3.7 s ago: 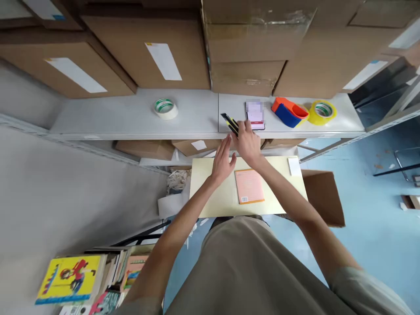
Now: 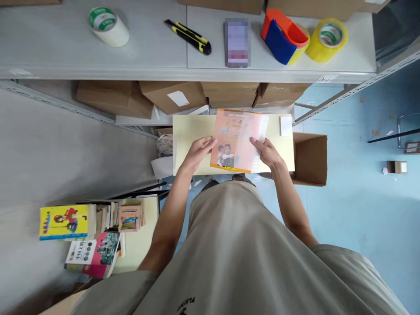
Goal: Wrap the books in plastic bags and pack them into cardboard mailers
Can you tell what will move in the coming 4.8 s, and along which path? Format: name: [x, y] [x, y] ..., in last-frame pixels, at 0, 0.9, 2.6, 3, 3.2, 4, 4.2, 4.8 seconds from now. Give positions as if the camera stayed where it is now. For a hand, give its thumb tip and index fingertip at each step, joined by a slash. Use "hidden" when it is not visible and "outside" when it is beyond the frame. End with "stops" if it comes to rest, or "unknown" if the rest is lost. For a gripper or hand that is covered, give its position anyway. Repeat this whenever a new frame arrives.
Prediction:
pink book in clear plastic bag: [239, 141] [184, 155] [188, 132] stops
left hand: [220, 140]/[218, 139] [169, 158]/[171, 149] [178, 133]/[178, 133] [153, 150]/[156, 147] [118, 181]/[123, 175] outside outside outside
right hand: [250, 138]/[247, 141] [185, 155]/[197, 157] [193, 131]/[199, 136] [181, 132]/[188, 130] [150, 147]/[157, 143] outside outside outside/[9, 309]

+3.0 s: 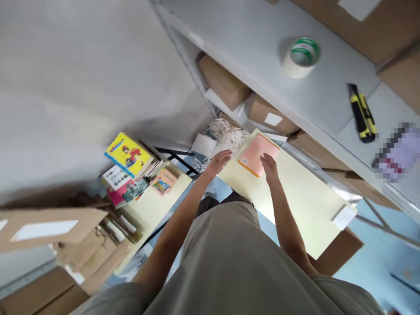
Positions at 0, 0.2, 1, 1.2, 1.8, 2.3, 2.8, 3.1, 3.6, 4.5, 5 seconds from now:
cardboard mailer box with white labels: [46, 227] [46, 227] [46, 227] [44, 225] [35, 242] [192, 236] [279, 221] [305, 210] [301, 208] [315, 212] [310, 210]
left hand: [232, 158]/[231, 152] [197, 172]/[198, 162] [24, 310]/[34, 290] outside/[34, 298] [2, 292]/[5, 272] [147, 216]/[151, 200] [244, 193]/[241, 190] [274, 184]/[275, 184] [289, 192]/[281, 188] [303, 205]/[293, 193] [295, 204]/[285, 191]
right hand: [259, 156]/[261, 153] [234, 158]/[236, 152] [28, 244]/[53, 199] [22, 238]/[50, 202] [49, 248]/[77, 217] [226, 284]/[238, 264] [313, 263]/[311, 248] [331, 249]/[325, 236] [332, 239]/[323, 221] [339, 233]/[333, 221] [333, 239]/[324, 225]

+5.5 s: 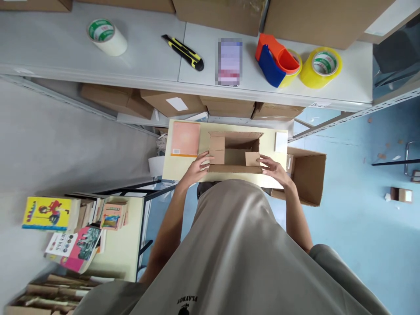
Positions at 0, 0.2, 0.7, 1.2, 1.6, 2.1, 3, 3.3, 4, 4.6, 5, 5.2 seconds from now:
cardboard mailer box with white labels: [235, 152] [235, 152] [235, 151] [236, 152] [236, 152] [236, 158] [235, 163] stops
orange and blue tape dispenser: [278, 61] [278, 61] [278, 61] [278, 61] [278, 61] [278, 61] [278, 61] [272, 60] [247, 130] [231, 159] [231, 164] [227, 161]
left hand: [212, 168]/[213, 161] [214, 163]/[213, 160] [215, 159]/[206, 133] [215, 154]/[213, 148] [213, 150]/[212, 146] [217, 155]/[217, 151] [224, 136]/[226, 132] [246, 103]/[250, 98] [237, 149]/[234, 142] [214, 153]/[221, 150] [218, 151]/[220, 153] [214, 148]/[214, 153]
right hand: [262, 171]/[258, 162] [260, 164]/[258, 163] [254, 155]/[270, 129] [255, 154]/[255, 147] [256, 150]/[254, 147] [255, 154]/[255, 148] [259, 137]/[260, 130] [270, 79]/[277, 63] [242, 141]/[243, 131] [230, 168]/[237, 161] [230, 171]/[239, 166] [227, 166]/[240, 165]

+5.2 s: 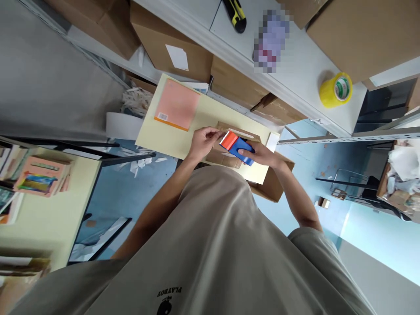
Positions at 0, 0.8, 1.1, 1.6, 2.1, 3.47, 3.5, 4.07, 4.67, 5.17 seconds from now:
cardboard mailer box with white labels: [228, 153] [228, 153] [229, 147] [232, 151] [233, 151] [243, 153] [243, 153] [242, 155] [243, 155] [246, 156]
orange and blue tape dispenser: [238, 147] [245, 129] [241, 129] [246, 134] [257, 147] [285, 168] [284, 169] [279, 170] [270, 169] [280, 152]
left hand: [224, 129]/[219, 134] [210, 129]/[209, 135] [215, 132]/[214, 136] [234, 144]/[229, 132] [225, 148]/[224, 141] [240, 160]/[234, 138] [240, 160]/[234, 138] [238, 161]/[233, 138] [239, 162]/[234, 138] [246, 153]/[245, 132]
right hand: [238, 152]/[244, 154] [234, 128]/[254, 136] [229, 128]/[251, 133] [235, 135]/[254, 138] [243, 149]/[261, 150] [276, 168]/[286, 173] [275, 168]/[284, 173] [272, 170]/[278, 172] [267, 170]/[271, 168] [279, 154]/[282, 155]

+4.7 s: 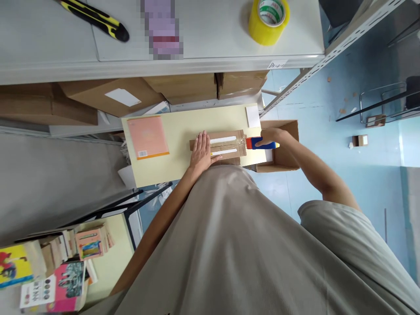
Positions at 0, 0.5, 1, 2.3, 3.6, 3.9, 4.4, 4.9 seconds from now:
cardboard mailer box with white labels: [223, 146] [222, 148] [219, 149] [211, 133] [199, 133] [198, 131] [201, 134] [204, 136]
orange and blue tape dispenser: [262, 144] [258, 122] [207, 10] [212, 23] stops
left hand: [224, 155]/[208, 135] [222, 143]/[210, 124] [224, 75]/[212, 26] [191, 148]/[189, 144] [179, 155]/[170, 149] [187, 140]/[183, 129] [196, 155]/[197, 158] [204, 155]/[189, 137]
right hand: [257, 146]/[262, 141] [255, 126]/[261, 123] [211, 25]/[219, 19] [237, 136]/[234, 135] [233, 136]/[232, 136] [212, 123]/[209, 122] [221, 129]/[217, 124] [228, 138]/[224, 123]

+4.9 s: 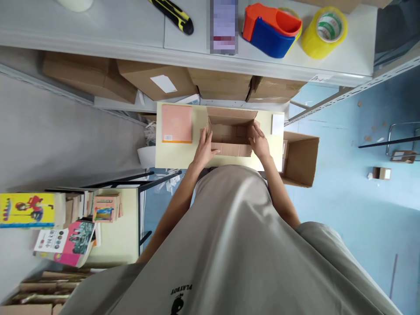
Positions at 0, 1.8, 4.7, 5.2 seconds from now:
pink book in clear plastic bag: [177, 123] [156, 115] [236, 122] [236, 125]
left hand: [225, 150]/[215, 131] [153, 118]/[154, 121] unknown
right hand: [251, 139]/[249, 125] [156, 117]/[160, 120] [257, 125]/[252, 119] [253, 133]/[249, 129]

